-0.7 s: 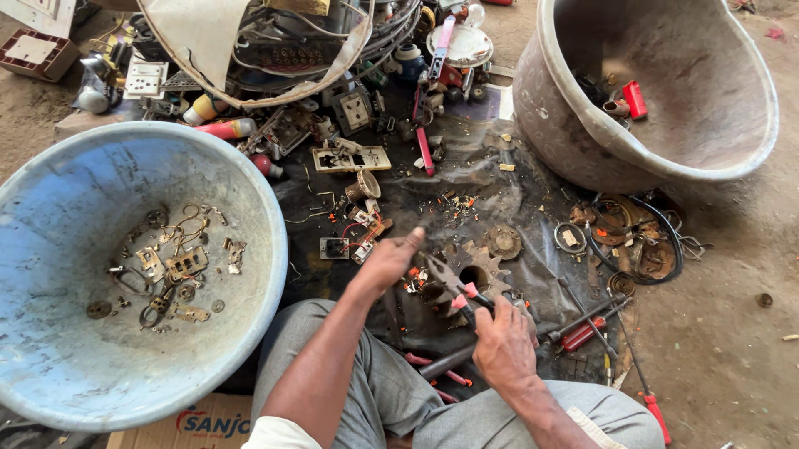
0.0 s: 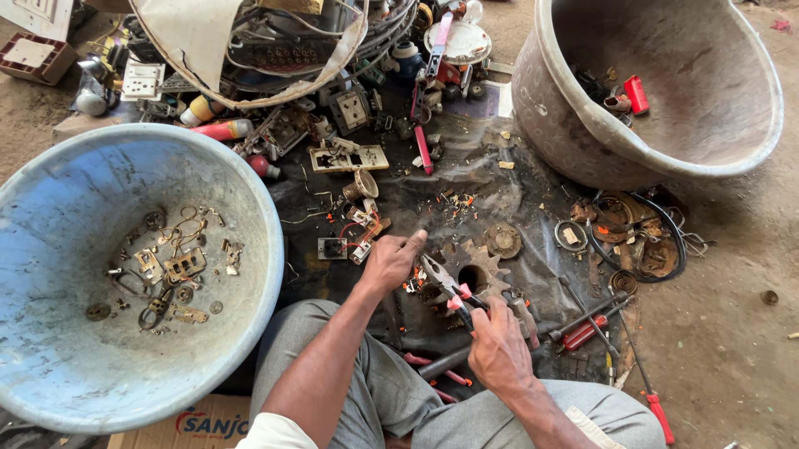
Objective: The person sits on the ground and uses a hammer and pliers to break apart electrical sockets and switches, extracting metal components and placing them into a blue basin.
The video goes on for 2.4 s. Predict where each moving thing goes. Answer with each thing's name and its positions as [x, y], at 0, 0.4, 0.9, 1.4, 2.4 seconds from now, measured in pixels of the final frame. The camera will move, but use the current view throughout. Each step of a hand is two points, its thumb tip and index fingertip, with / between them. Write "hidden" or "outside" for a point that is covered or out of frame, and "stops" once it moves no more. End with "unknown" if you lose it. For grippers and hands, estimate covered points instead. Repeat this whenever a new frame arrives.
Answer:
red-handled pliers: [454, 291] [456, 291] [451, 297] [481, 275] [478, 269]
small metal switch part: [418, 259] [419, 254] [420, 248] [384, 237] hidden
left hand: [422, 232]/[408, 261] [405, 224]/[422, 241] [419, 238]/[423, 244] [399, 238]/[393, 247] [298, 248]/[343, 252]
right hand: [478, 330]/[476, 316] [477, 332]/[472, 312] [467, 347]/[451, 329] [479, 320]/[473, 299] [476, 314]/[469, 292]

